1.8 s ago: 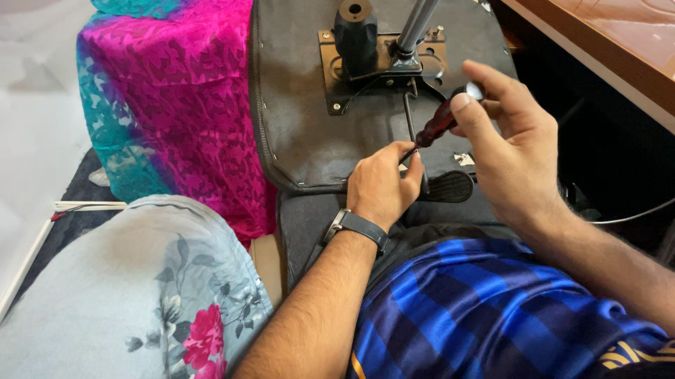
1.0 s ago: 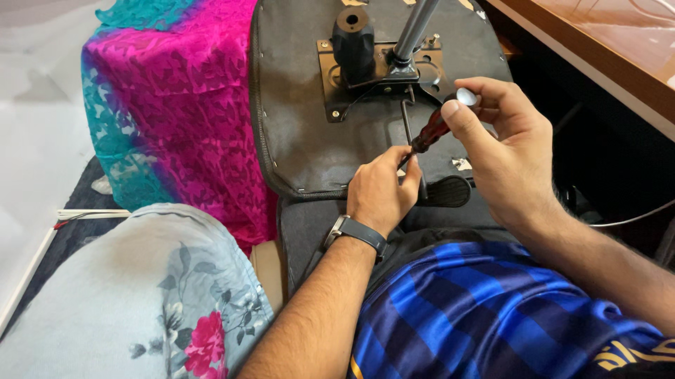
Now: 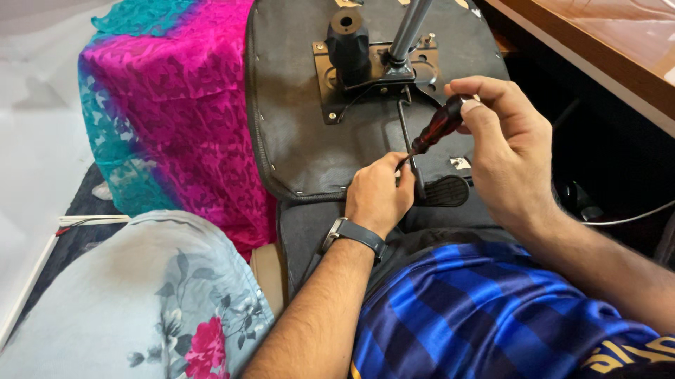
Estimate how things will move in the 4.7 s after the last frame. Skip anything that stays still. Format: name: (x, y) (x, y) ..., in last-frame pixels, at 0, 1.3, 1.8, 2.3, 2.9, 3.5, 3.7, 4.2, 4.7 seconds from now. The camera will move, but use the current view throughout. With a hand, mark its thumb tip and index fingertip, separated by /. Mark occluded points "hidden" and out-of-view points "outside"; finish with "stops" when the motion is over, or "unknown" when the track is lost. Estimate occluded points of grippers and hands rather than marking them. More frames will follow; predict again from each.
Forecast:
right hand: (468, 110)/(459, 94) (450, 112)/(464, 84) (461, 119)/(479, 91) (447, 110)/(454, 91) (477, 108)/(483, 88) (448, 116)/(456, 95) (448, 100)/(439, 82) (441, 107)/(447, 89) (447, 110)/(466, 73)

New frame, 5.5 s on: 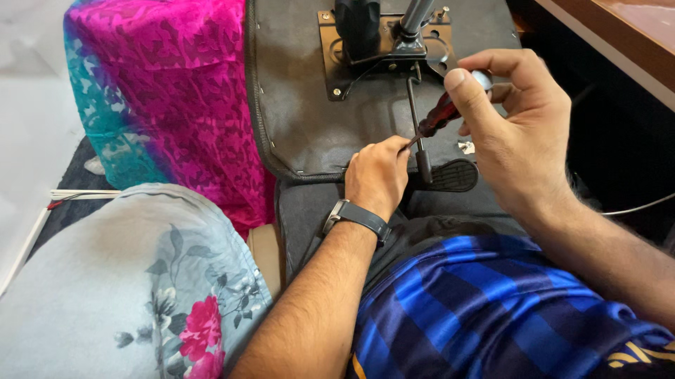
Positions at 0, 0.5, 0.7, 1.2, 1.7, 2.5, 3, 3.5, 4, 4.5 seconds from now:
right hand: (456, 84)/(464, 69) (454, 79)/(460, 62) (457, 82)/(483, 49) (454, 87)/(477, 49) (473, 78)/(473, 41) (442, 86)/(453, 58) (465, 86)/(483, 59) (453, 87)/(463, 63) (474, 76)/(477, 51) (464, 74)/(474, 45)

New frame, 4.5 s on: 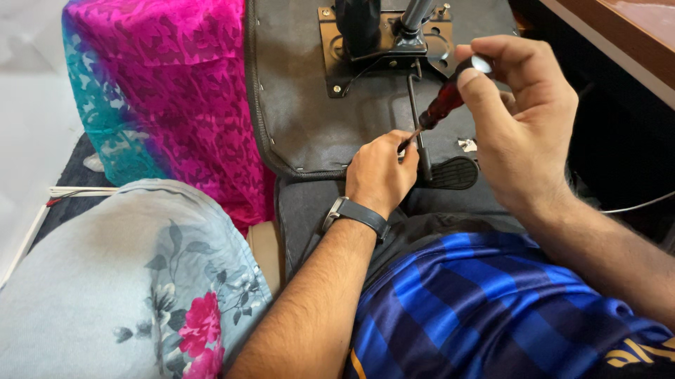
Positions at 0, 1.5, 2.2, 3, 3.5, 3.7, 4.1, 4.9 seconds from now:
screwdriver with dark red handle: (443, 104) (437, 107) (453, 99) (451, 129) (453, 115) (440, 119) (453, 118) (442, 118)
right hand: (466, 72)/(477, 43) (454, 83)/(458, 55) (490, 66)/(487, 42) (463, 83)/(472, 74) (483, 82)/(474, 71) (457, 104)/(458, 82) (480, 93)/(475, 77) (444, 99)/(465, 85)

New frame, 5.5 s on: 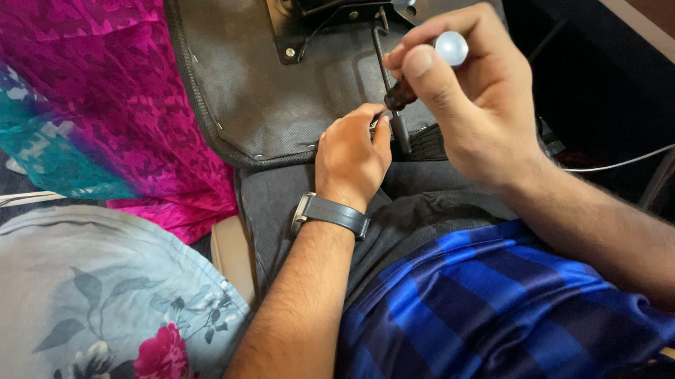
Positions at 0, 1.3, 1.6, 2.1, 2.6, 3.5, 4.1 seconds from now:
screwdriver with dark red handle: (408, 86) (401, 92) (428, 93) (416, 93) (401, 81) (402, 80) (407, 76)
right hand: (423, 59)/(421, 41) (395, 82)/(416, 50) (423, 56)/(443, 50) (426, 62)/(445, 56) (433, 49)/(396, 50) (429, 49)/(415, 43) (435, 38)/(428, 33)

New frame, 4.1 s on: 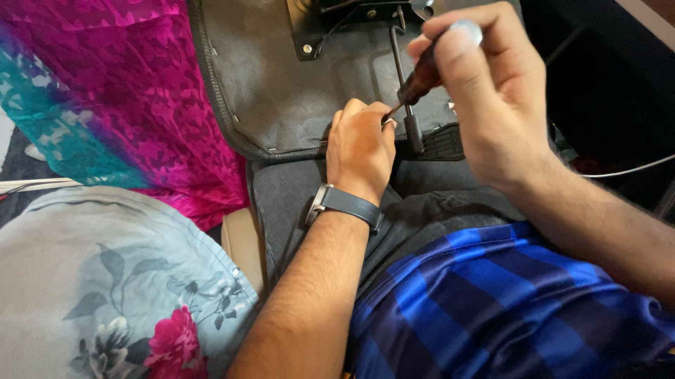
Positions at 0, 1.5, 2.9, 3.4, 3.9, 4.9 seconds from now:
screwdriver with dark red handle: (424, 76) (437, 78) (452, 91) (467, 76) (479, 85) (480, 94)
left hand: (392, 123)/(388, 115) (390, 124)/(387, 108) (396, 125)/(392, 113) (389, 127)/(380, 110) (386, 128)/(377, 102) (390, 137)/(382, 114)
right hand: (454, 39)/(447, 34) (468, 36)/(456, 30) (459, 110)/(469, 68) (506, 81)/(517, 25) (529, 80)/(549, 29) (469, 118)/(513, 73)

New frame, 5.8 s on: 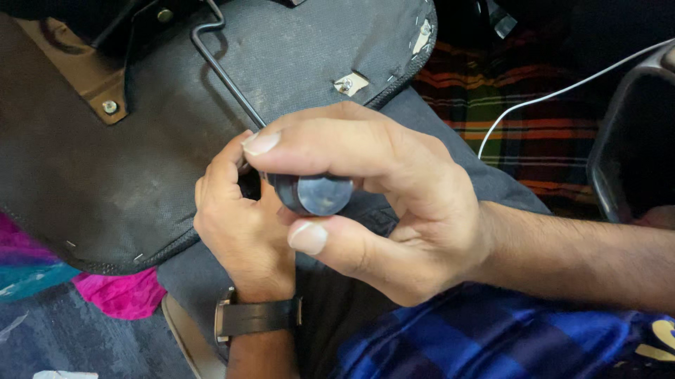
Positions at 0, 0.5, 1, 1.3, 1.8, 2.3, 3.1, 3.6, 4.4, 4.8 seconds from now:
screwdriver with dark red handle: (297, 186) (302, 189) (287, 209) (321, 199) (287, 216) (302, 188) (285, 211) (301, 194) (316, 187) (278, 221)
left hand: (274, 152)/(250, 136) (269, 162)/(244, 127) (268, 160)/(242, 126) (268, 154)/(252, 132) (265, 155)/(237, 129) (263, 153)/(245, 127) (261, 155)/(244, 130) (260, 156)/(246, 132) (266, 157)/(252, 128) (270, 163)/(254, 125)
right hand: (308, 226)/(279, 146) (300, 238)/(332, 153) (291, 255)/(268, 174) (292, 227)/(264, 168) (289, 254)/(263, 183) (302, 222)/(292, 162) (294, 263)/(298, 181) (306, 217)/(289, 161) (294, 204)/(311, 172) (280, 263)/(293, 177)

